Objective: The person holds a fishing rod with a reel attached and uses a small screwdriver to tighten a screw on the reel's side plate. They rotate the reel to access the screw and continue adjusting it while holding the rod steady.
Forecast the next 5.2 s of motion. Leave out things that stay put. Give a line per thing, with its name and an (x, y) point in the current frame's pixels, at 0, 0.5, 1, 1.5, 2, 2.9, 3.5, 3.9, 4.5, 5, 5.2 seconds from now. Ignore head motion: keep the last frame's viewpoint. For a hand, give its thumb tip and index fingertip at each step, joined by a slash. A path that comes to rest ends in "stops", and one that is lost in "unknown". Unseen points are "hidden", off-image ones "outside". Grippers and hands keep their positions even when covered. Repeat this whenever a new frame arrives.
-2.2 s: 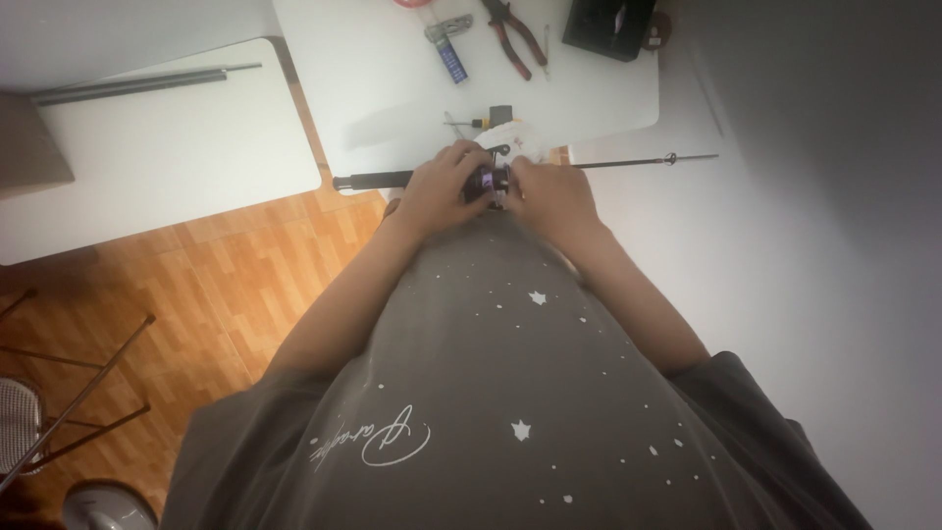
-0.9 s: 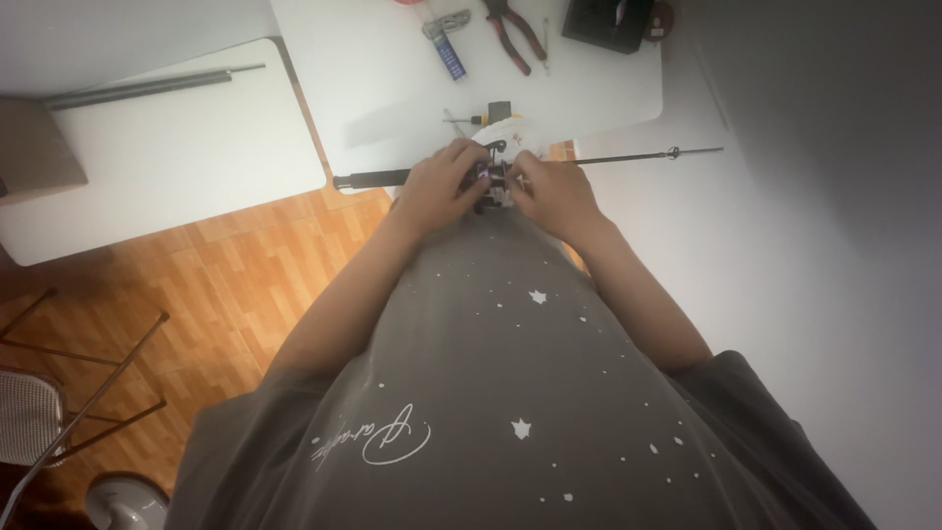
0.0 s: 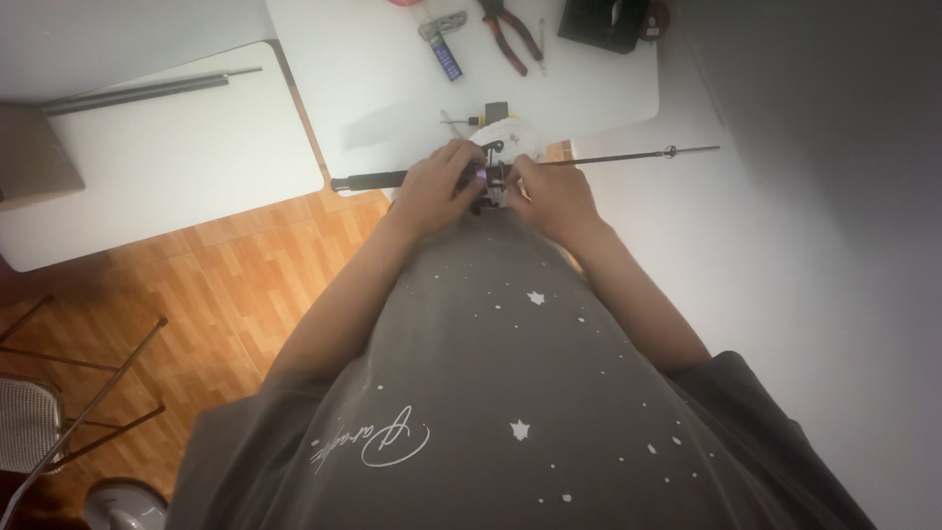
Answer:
right hand: (513, 185)/(521, 181) (513, 188)/(519, 182) (514, 184)/(522, 176) (512, 180)/(522, 175) (512, 184)/(520, 176) (512, 182)/(518, 173) (512, 184)/(519, 176) (508, 182)/(516, 176) (512, 178)/(518, 169) (538, 148)/(526, 151) (521, 166)/(519, 159)

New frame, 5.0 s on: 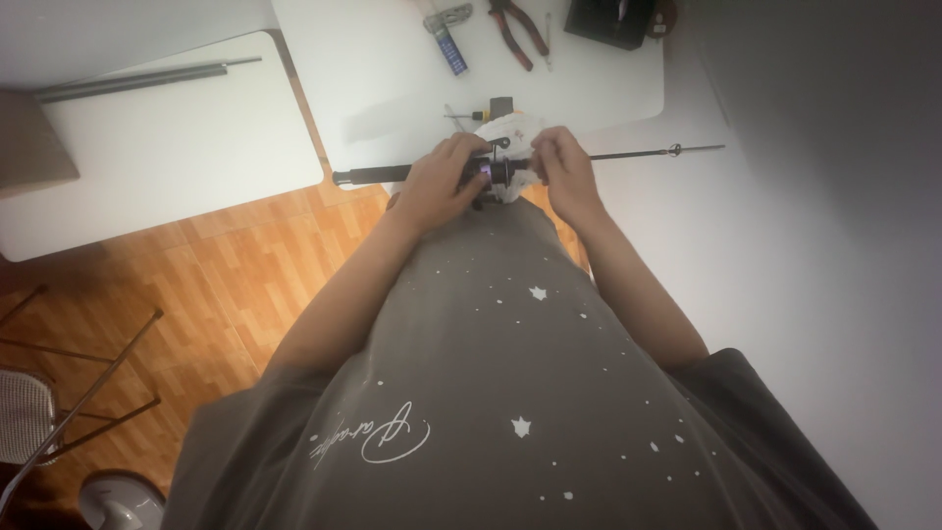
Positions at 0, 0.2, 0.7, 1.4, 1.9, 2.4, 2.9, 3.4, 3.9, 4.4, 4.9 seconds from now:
right hand: (542, 145)/(530, 147) (524, 163)/(523, 156) (517, 168)/(522, 172) (514, 181)/(512, 165) (514, 184)/(517, 165) (510, 161)/(519, 170) (519, 178)/(523, 172) (510, 178)/(516, 177) (510, 176)/(518, 175) (508, 176)/(508, 175) (500, 167)/(498, 158)

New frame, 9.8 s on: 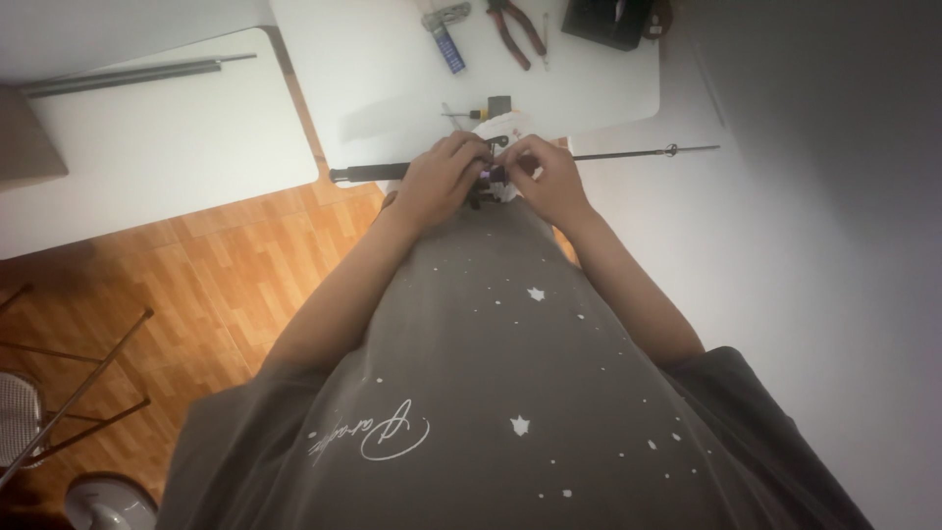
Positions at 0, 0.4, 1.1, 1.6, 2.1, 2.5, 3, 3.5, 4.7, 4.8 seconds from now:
left hand: (480, 166)/(485, 156) (482, 171)/(484, 157) (487, 188)/(485, 158) stops

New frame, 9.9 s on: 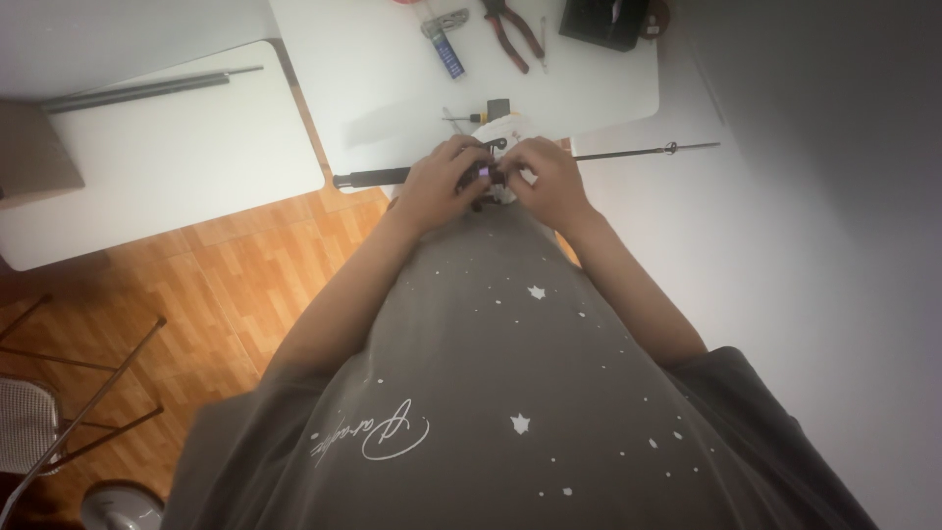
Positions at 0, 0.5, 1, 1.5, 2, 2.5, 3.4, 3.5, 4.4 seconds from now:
left hand: (487, 183)/(489, 160) (488, 189)/(487, 159) (487, 189)/(487, 159) (490, 184)/(487, 158) (490, 188)/(487, 160) (491, 188)/(490, 155) (497, 182)/(494, 145) (497, 183)/(494, 144) (499, 164)/(501, 130)

